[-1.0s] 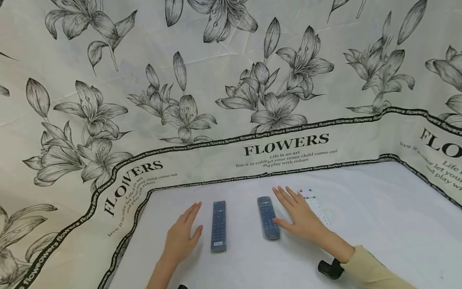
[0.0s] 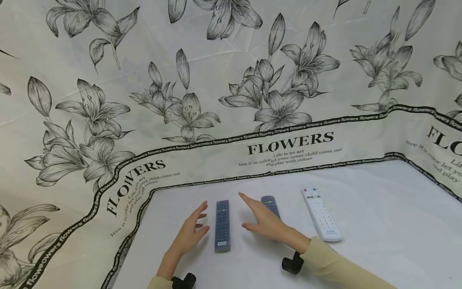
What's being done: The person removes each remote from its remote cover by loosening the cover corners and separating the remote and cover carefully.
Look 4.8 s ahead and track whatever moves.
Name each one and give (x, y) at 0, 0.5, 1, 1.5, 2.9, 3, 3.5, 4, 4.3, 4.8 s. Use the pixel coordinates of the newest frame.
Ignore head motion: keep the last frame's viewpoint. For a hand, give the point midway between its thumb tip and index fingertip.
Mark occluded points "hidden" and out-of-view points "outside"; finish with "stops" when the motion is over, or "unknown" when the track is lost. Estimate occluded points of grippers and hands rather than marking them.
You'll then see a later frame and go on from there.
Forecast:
slim black remote control: (222, 226) (222, 226) (222, 226) (222, 225) (221, 221) (221, 220) (220, 215) (221, 212) (216, 213) (213, 208)
translucent slim remote cover: (222, 227) (222, 227) (222, 227) (222, 227) (221, 223) (221, 222) (220, 217) (221, 213) (216, 214) (213, 208)
left hand: (215, 212) (217, 213) (219, 214) (222, 216) (224, 218) (224, 217) (221, 212) (222, 210) (221, 210) (221, 205)
right hand: (248, 207) (238, 209) (237, 212) (236, 214) (231, 218) (232, 216) (231, 211) (231, 208) (228, 208) (226, 205)

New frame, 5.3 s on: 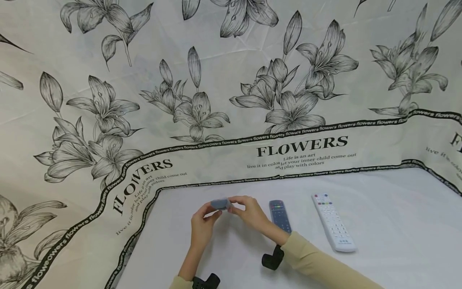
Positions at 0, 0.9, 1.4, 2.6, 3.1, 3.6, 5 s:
slim black remote control: (220, 205) (223, 200) (222, 198) (224, 203) (224, 209) (224, 213) (224, 223)
translucent slim remote cover: (220, 205) (225, 206) (224, 205) (225, 212) (225, 215) (225, 219) (224, 228)
left hand: (227, 206) (226, 200) (225, 199) (225, 199) (224, 203) (225, 206) (226, 215)
right hand: (234, 204) (234, 202) (233, 201) (234, 199) (236, 201) (236, 205) (236, 216)

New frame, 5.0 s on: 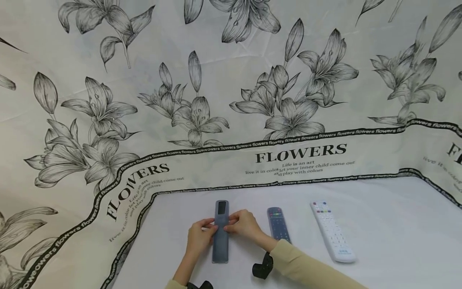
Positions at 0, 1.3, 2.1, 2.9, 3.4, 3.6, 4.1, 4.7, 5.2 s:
slim black remote control: (221, 230) (220, 235) (221, 234) (221, 234) (221, 232) (220, 232) (220, 232) (221, 230) (221, 219)
left hand: (223, 222) (217, 222) (225, 211) (225, 208) (224, 204) (223, 203) (223, 204) (222, 201) (220, 191)
right hand: (233, 223) (236, 226) (235, 210) (233, 208) (233, 205) (233, 204) (232, 203) (232, 200) (232, 189)

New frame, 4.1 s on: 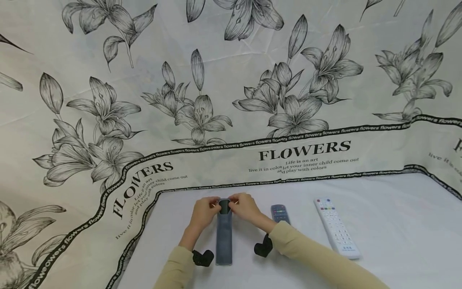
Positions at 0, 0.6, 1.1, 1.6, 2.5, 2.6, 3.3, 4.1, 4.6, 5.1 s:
slim black remote control: (224, 230) (225, 227) (225, 217) (224, 214) (221, 215) stops
translucent slim remote cover: (224, 236) (225, 234) (227, 225) (225, 223) (224, 227) (224, 227) (224, 228) stops
left hand: (227, 202) (226, 199) (223, 189) (220, 189) (216, 198) stops
right hand: (236, 201) (236, 198) (235, 187) (233, 188) (232, 195) (232, 196) stops

